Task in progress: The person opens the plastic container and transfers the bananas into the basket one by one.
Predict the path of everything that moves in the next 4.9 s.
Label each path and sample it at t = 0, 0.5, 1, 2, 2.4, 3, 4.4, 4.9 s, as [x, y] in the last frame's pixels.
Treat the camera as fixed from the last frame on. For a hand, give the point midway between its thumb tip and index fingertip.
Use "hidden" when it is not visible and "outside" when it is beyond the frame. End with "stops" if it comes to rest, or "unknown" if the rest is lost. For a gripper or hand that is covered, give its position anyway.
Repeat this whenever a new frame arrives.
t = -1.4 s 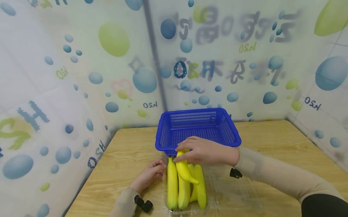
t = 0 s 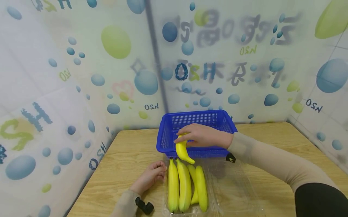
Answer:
yellow banana: [182, 150] [180, 145] [178, 142] [177, 131] [178, 127] [178, 130] [176, 140] [176, 142]
right hand: [178, 146] [177, 141] [176, 137] [175, 128] [175, 125] [176, 127] [173, 138] [173, 140]

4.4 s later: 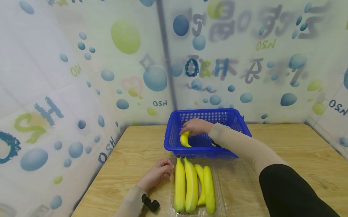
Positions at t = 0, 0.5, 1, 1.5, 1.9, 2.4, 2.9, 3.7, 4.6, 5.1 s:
right hand: [181, 136] [181, 138] [181, 142] [182, 142] [186, 137] [193, 144] [190, 146] [201, 128] [194, 141] [195, 166]

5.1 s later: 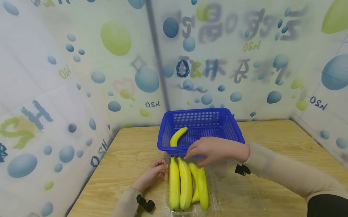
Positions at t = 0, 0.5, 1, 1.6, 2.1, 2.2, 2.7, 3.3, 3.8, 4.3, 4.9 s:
yellow banana: [203, 187] [203, 187] [203, 189] [202, 189] [200, 189] [199, 190] [199, 190] [197, 190] [195, 190] stops
right hand: [189, 164] [189, 183] [193, 183] [196, 184] [193, 185] [192, 185] [189, 184] [193, 182] [192, 184] stops

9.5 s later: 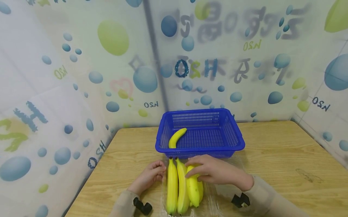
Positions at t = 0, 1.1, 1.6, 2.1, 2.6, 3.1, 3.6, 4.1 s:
yellow banana: hidden [193, 181] [195, 176] [195, 170] [195, 160] [193, 151] [188, 140] [188, 136]

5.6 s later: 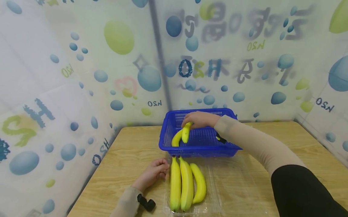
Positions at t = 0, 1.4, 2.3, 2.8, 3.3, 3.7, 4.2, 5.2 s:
right hand: [183, 129] [191, 138] [190, 137] [186, 134] [182, 160] [181, 179] [183, 186] [185, 186]

